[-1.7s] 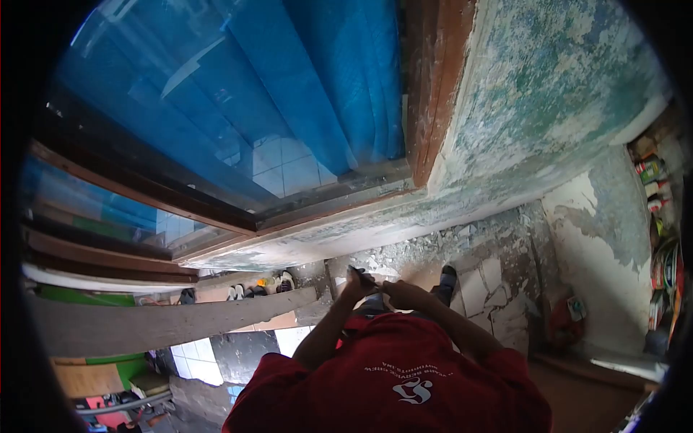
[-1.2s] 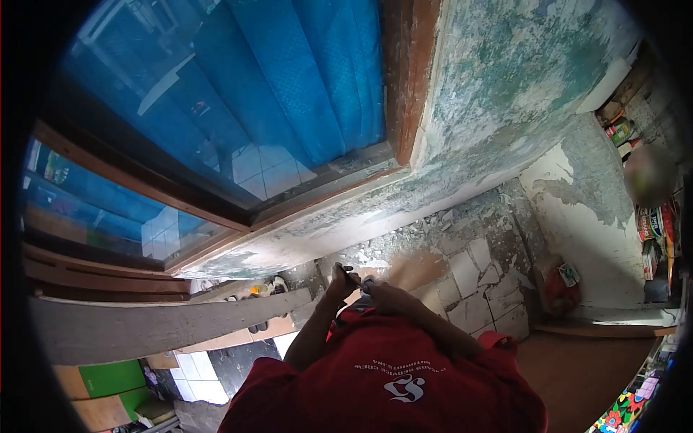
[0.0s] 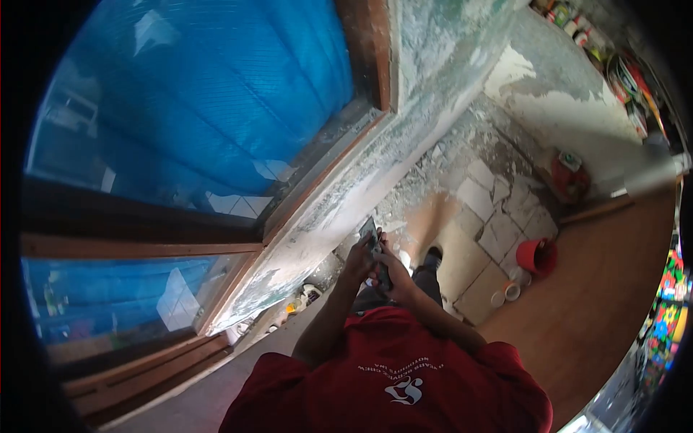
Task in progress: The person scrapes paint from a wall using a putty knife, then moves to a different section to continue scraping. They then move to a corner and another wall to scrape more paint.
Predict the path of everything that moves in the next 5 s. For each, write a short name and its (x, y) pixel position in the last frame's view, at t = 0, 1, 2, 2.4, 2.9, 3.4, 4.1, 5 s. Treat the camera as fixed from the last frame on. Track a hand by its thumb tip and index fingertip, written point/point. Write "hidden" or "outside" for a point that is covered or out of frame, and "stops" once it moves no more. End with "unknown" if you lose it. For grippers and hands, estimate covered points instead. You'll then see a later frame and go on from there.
metal putty knife: (375, 247) (316, 235) (331, 223) (324, 229) (327, 231) (331, 228) (337, 221) (319, 237)
left hand: (366, 232)/(378, 232) (317, 224)/(316, 235) (333, 217)/(330, 225) (327, 224)/(322, 233) (327, 226)/(325, 232) (331, 223)/(329, 229) (333, 222)/(332, 225) (321, 228)/(329, 228)
right hand: (374, 255)/(374, 243) (316, 236)/(315, 240) (327, 226)/(327, 230) (322, 236)/(321, 240) (328, 234)/(330, 239) (330, 233)/(332, 236) (336, 225)/(338, 228) (320, 238)/(320, 232)

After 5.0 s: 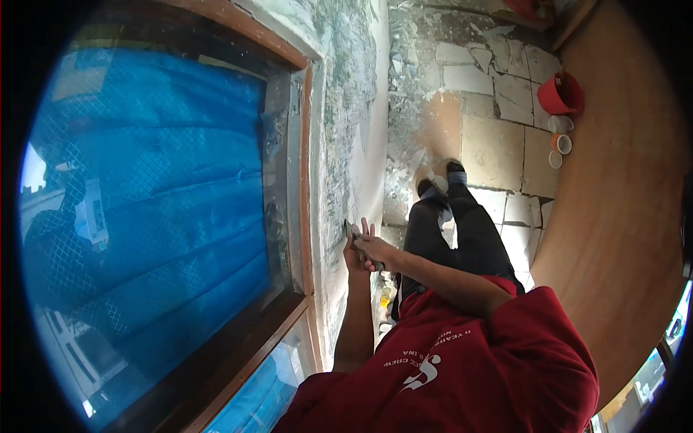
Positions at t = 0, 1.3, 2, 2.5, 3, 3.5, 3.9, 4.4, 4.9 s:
metal putty knife: (355, 240) (356, 218) (358, 207) (360, 201) (359, 224) (355, 221) (357, 222) (356, 216) (358, 208)
left hand: (350, 231)/(358, 223) (358, 220)/(355, 219) (355, 206)/(361, 208) (364, 198)/(362, 198) (355, 221)/(359, 216) (360, 222)/(355, 219) (359, 225)/(356, 223) (359, 221)/(356, 218) (362, 213)/(358, 211)
right hand: (356, 242)/(352, 233) (357, 224)/(360, 231) (361, 205)/(360, 213) (361, 204)/(359, 209) (366, 225)/(361, 230) (362, 222)/(361, 232) (362, 226)/(359, 232) (362, 221)/(359, 226) (364, 214)/(362, 219)

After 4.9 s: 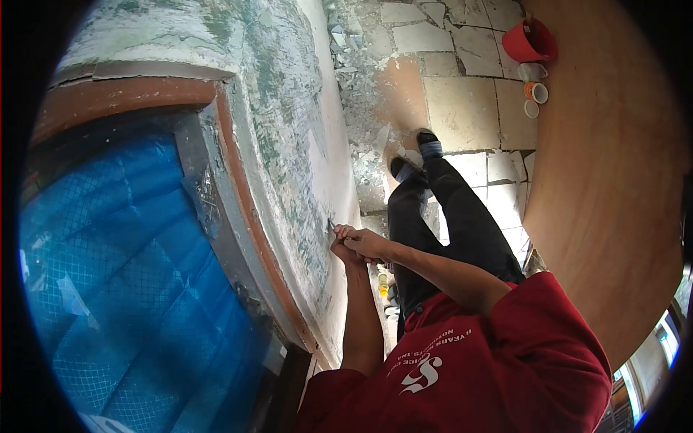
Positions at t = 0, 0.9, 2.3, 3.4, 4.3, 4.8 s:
metal putty knife: (336, 232) (342, 247) (337, 218) (338, 233) stops
left hand: (341, 232)/(336, 231) (338, 241)/(336, 239) (339, 215)/(336, 213) (343, 233)/(337, 232) stops
right hand: (345, 243)/(343, 247) (349, 244)/(344, 254) (344, 212)/(341, 224) (341, 236)/(338, 242) (349, 238)/(348, 251) (344, 235)/(342, 247)

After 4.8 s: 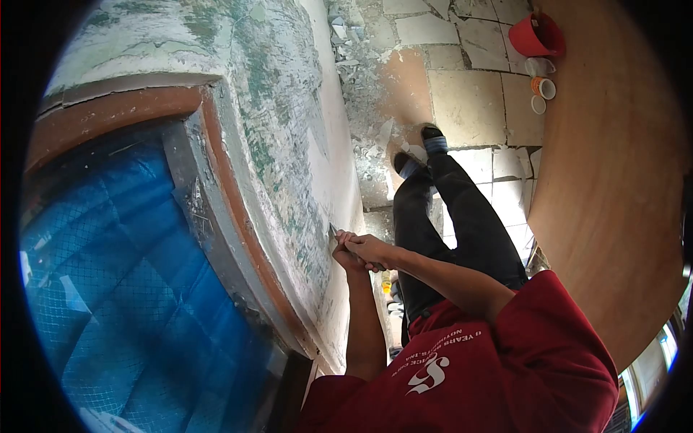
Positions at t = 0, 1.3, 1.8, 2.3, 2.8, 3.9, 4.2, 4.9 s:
metal putty knife: (339, 238) (341, 232) (339, 225) (340, 221) (341, 211) (334, 253) (335, 248) (333, 245)
left hand: (344, 238)/(339, 237) (345, 232)/(340, 231) (344, 224)/(341, 226) (339, 220)/(339, 222) (334, 209)/(337, 215) (332, 251)/(333, 250) (334, 244)/(334, 244) (330, 242)/(333, 244)
right hand: (345, 240)/(343, 252) (350, 234)/(347, 245) (347, 228)/(345, 237) (347, 221)/(346, 233) (347, 206)/(347, 220) (347, 265)/(346, 274) (346, 258)/(352, 272) (345, 256)/(343, 264)

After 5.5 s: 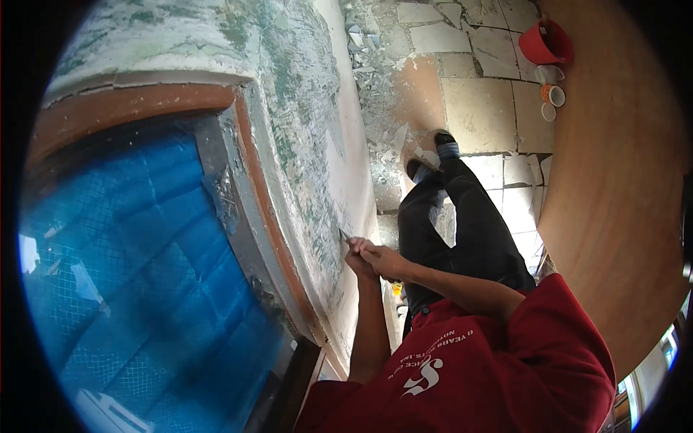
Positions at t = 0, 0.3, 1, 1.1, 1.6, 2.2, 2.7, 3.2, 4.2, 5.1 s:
metal putty knife: (350, 241) (352, 231) (349, 233) (347, 237) (351, 225) (349, 233) (352, 233) (343, 232) stops
left hand: (349, 241)/(349, 241) (353, 231)/(352, 232) (353, 233)/(349, 232) (351, 239)/(346, 235) (355, 226)/(350, 224) (351, 233)/(349, 234) (354, 231)/(353, 233) (346, 228)/(344, 230) (346, 223)/(347, 226) (348, 232)/(346, 232)
right hand: (362, 251)/(362, 260) (362, 239)/(363, 251) (358, 241)/(357, 249) (356, 241)/(356, 251) (358, 230)/(357, 240) (356, 239)/(355, 249) (363, 236)/(363, 248) (355, 239)/(355, 249) (355, 231)/(355, 242) (355, 240)/(358, 252)

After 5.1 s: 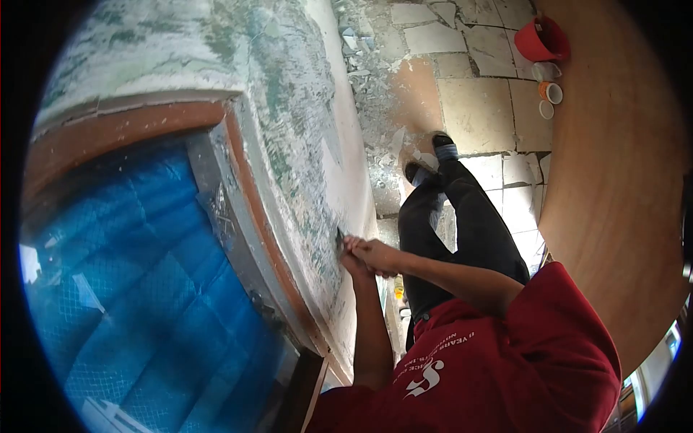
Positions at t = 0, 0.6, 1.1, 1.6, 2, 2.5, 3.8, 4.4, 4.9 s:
metal putty knife: (343, 242) (343, 241) (341, 240) (344, 226) (341, 225) (341, 224) (346, 224) (351, 226) (338, 271)
left hand: (348, 241)/(345, 241) (346, 240)/(344, 242) (346, 239)/(342, 238) (344, 223)/(344, 224) (343, 223)/(341, 224) (344, 222)/(342, 222) (345, 220)/(346, 221) (354, 226)/(353, 226) (336, 270)/(336, 261)
right hand: (354, 250)/(357, 262) (354, 250)/(356, 261) (355, 248)/(357, 258) (354, 231)/(355, 243) (356, 233)/(356, 242) (354, 231)/(356, 244) (354, 225)/(357, 238) (363, 231)/(364, 242) (352, 284)/(352, 291)

